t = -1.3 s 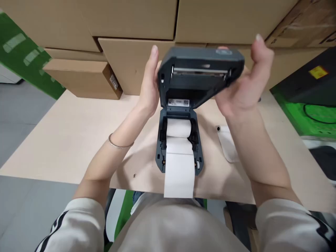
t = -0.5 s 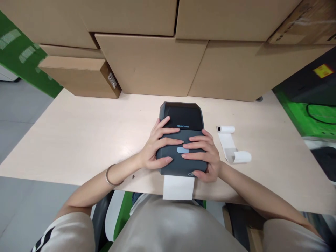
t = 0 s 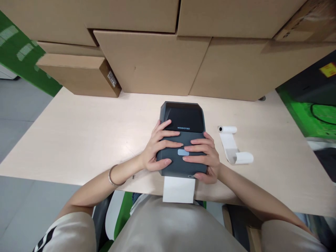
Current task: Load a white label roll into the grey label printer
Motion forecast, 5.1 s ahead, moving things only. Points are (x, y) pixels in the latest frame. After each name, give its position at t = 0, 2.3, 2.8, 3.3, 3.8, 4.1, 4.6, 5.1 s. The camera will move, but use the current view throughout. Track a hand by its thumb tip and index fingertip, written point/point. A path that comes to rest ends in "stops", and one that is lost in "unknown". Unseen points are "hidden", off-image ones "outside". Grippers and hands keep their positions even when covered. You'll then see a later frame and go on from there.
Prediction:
grey label printer with hinged lid: (183, 139) (186, 132) (184, 119) (183, 111) stops
large white label roll: (180, 129) (180, 129) (180, 129) (180, 129) (178, 128) (178, 128) (180, 126) (227, 106)
left hand: (171, 162)/(182, 146) (151, 129)/(161, 112) (150, 113)/(159, 98) (160, 108)/(158, 92) (169, 133)/(160, 102) (168, 136)/(162, 102) stops
right hand: (195, 172)/(180, 161) (208, 142)/(196, 120) (210, 124)/(207, 101) (203, 110)/(208, 90) (178, 135)/(174, 120) (178, 136)/(175, 119) (182, 133)/(177, 118) (223, 118)/(228, 99)

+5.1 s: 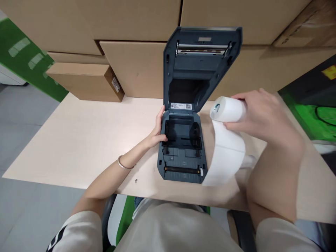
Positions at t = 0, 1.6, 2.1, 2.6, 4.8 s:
large white label roll: (229, 110) (212, 120) stops
small white paper roll: hidden (248, 132) (184, 132) (178, 130) (180, 133)
right hand: (225, 122)/(230, 103) (248, 136)/(241, 131) (185, 136)/(180, 132) (183, 130)/(173, 131) (193, 182)/(194, 183)

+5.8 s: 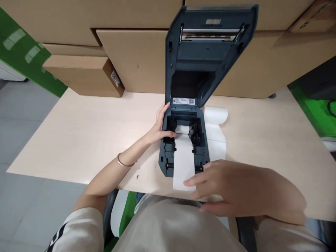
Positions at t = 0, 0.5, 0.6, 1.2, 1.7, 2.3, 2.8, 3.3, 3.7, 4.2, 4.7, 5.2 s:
grey label printer with hinged lid: (187, 109) (187, 109) (187, 109) (188, 110) (192, 136) (187, 140) (187, 140) (193, 131) (190, 119) (187, 110) stops
left hand: (176, 136)/(171, 103) (178, 137)/(171, 100) (186, 153)/(183, 107) (185, 194)/(190, 189) (183, 202)/(195, 212) (172, 148)/(164, 116) (170, 149)/(163, 118) (154, 136)/(164, 122) (174, 156)/(178, 133) (172, 155)/(178, 137) (169, 137)/(158, 115) (168, 138)/(170, 115)
right hand: (201, 201)/(196, 203) (235, 84)/(229, 85) (241, 80)/(227, 72) (267, 76)/(222, 64) (215, 137)/(196, 109) (200, 159)/(197, 132) (205, 160)/(205, 131) (203, 141)/(202, 127) (210, 134)/(223, 109) (202, 117)/(210, 93) (183, 125)/(179, 123) (180, 126)/(181, 132)

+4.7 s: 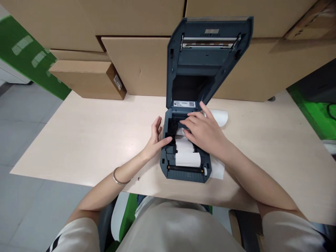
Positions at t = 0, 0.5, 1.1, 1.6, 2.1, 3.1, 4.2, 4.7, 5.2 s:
grey label printer with hinged lid: (187, 111) (187, 111) (187, 111) (187, 111) (187, 111) (187, 111) (187, 111) (188, 112) (193, 137)
large white label roll: (218, 118) (218, 118) (218, 118) (218, 118) (216, 120) (182, 130) (185, 130) stops
small white paper roll: (182, 132) (183, 130) (239, 124) (234, 128) (235, 129) (237, 132) stops
left hand: (170, 139)/(160, 117) (170, 140)/(171, 117) (169, 137)/(171, 117) (167, 139)/(170, 117) (168, 139)/(170, 116) (167, 139)/(168, 118) (170, 137)/(168, 118) (156, 125)/(167, 117) (151, 123)/(169, 121)
right hand: (184, 128)/(180, 126) (181, 128)/(182, 134) (239, 125)/(240, 123) (236, 129)/(231, 122) (213, 126)/(210, 110) (185, 137)/(177, 123) (201, 168)/(191, 159) (262, 30)/(221, 23) (217, 127)/(198, 110)

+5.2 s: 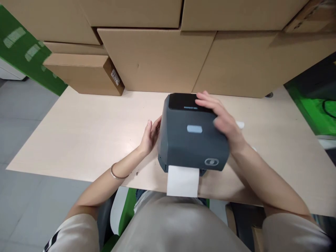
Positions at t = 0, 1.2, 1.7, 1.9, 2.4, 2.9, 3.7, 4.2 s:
grey label printer with hinged lid: (191, 132) (186, 137) (186, 137) (187, 137) (187, 114) (186, 107) stops
large white label roll: (183, 126) (183, 126) (183, 126) (183, 126) (183, 126) (183, 126) (181, 126) (222, 111)
left hand: (149, 118)/(168, 116) (162, 129)/(168, 115) (160, 124)/(169, 117) (160, 122)/(173, 117) (169, 131)/(166, 116) (167, 133)/(166, 115) stops
right hand: (214, 120)/(196, 103) (203, 146)/(199, 120) (205, 149)/(202, 119) (209, 142)/(200, 111) (256, 42)/(211, 50) (253, 20)/(217, 32) (183, 133)/(180, 121) (217, 126)/(217, 103)

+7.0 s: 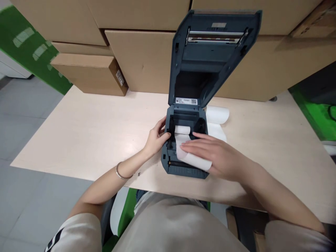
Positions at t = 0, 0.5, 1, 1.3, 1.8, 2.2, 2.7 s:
grey label printer with hinged lid: (190, 109) (190, 109) (190, 109) (190, 109) (190, 109) (197, 132) (191, 139)
left hand: (169, 134)/(169, 116) (172, 134)/(169, 118) (176, 133)/(170, 118) (176, 134)/(169, 117) (186, 188)/(196, 167) (175, 180)/(197, 203) (181, 182)/(194, 201)
right hand: (195, 156)/(179, 150) (190, 175)/(181, 161) (201, 182)/(189, 178) (259, 84)/(259, 76) (329, 11)/(242, 12) (227, 147)/(217, 108) (204, 175)/(197, 150)

